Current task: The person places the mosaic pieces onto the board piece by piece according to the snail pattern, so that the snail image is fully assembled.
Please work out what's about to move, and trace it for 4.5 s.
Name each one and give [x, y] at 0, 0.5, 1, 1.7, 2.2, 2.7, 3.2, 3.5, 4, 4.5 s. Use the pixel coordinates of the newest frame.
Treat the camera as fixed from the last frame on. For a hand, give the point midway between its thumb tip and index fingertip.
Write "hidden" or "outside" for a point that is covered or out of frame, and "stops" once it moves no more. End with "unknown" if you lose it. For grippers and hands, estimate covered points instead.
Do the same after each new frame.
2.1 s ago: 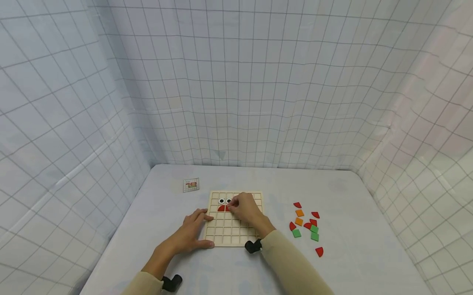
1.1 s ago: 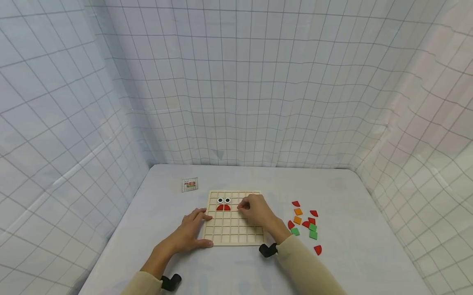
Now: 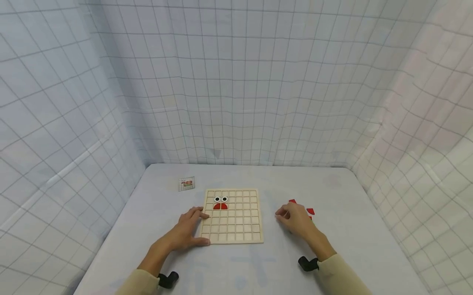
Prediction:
green square mosaic piece: [291, 229] [291, 229] [291, 229] [291, 227] [291, 227] [290, 225] [269, 218] [253, 218] [237, 216] [228, 213]
right hand: [270, 217] [281, 219] [282, 227] [285, 230] [285, 230] [284, 228] [264, 220] [249, 220] [231, 217] [222, 214]

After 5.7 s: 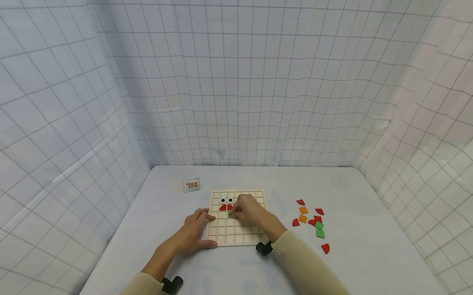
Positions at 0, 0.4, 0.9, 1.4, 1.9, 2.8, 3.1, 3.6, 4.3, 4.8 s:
red quarter-circle mosaic piece: [296, 223] [296, 223] [296, 223] hidden hidden [295, 222] [295, 222] [294, 222] [283, 218] [262, 218]
right hand: [223, 215] [222, 214] [228, 215] [248, 213] [273, 216] [286, 224] [286, 224] [285, 224] [276, 220] [254, 221]

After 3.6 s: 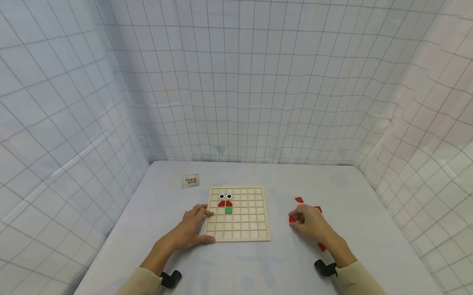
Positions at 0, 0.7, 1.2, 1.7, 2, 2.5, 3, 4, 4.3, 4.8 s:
red quarter-circle mosaic piece: [292, 220] [281, 215] [260, 215] [240, 218] [231, 219] stops
right hand: [283, 221] [274, 217] [252, 218] [233, 221] [224, 222] [221, 221] [221, 220] [221, 219] [226, 221] [242, 214]

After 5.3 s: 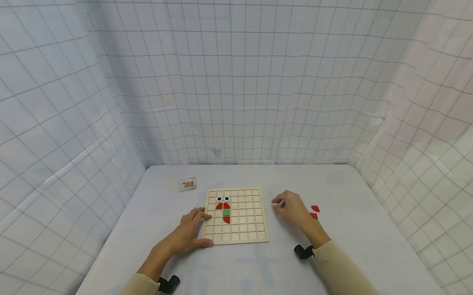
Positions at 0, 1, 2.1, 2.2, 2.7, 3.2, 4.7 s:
green square mosaic piece: [315, 223] [315, 223] [314, 224] [313, 224] [308, 222] [296, 219] [252, 221]
right hand: [266, 206] [307, 224] [305, 226] [305, 226] [300, 224] [290, 221] [245, 221]

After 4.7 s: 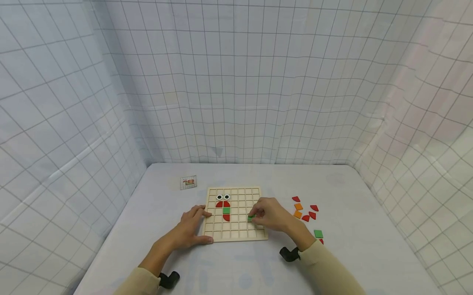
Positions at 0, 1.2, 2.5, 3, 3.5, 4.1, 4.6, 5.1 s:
green square mosaic piece: [251, 219] [237, 219] stops
right hand: [244, 219] [230, 219] [228, 218] [237, 218] [257, 221] [293, 230] [302, 233] [301, 233]

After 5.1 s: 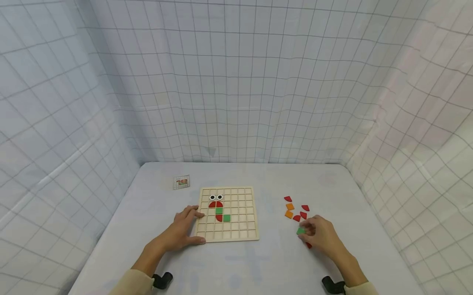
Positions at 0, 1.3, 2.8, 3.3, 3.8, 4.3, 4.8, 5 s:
green square mosaic piece: [301, 231] [288, 229] [242, 220] [238, 219] stops
right hand: [291, 233] [280, 232] [234, 221] [230, 219] stops

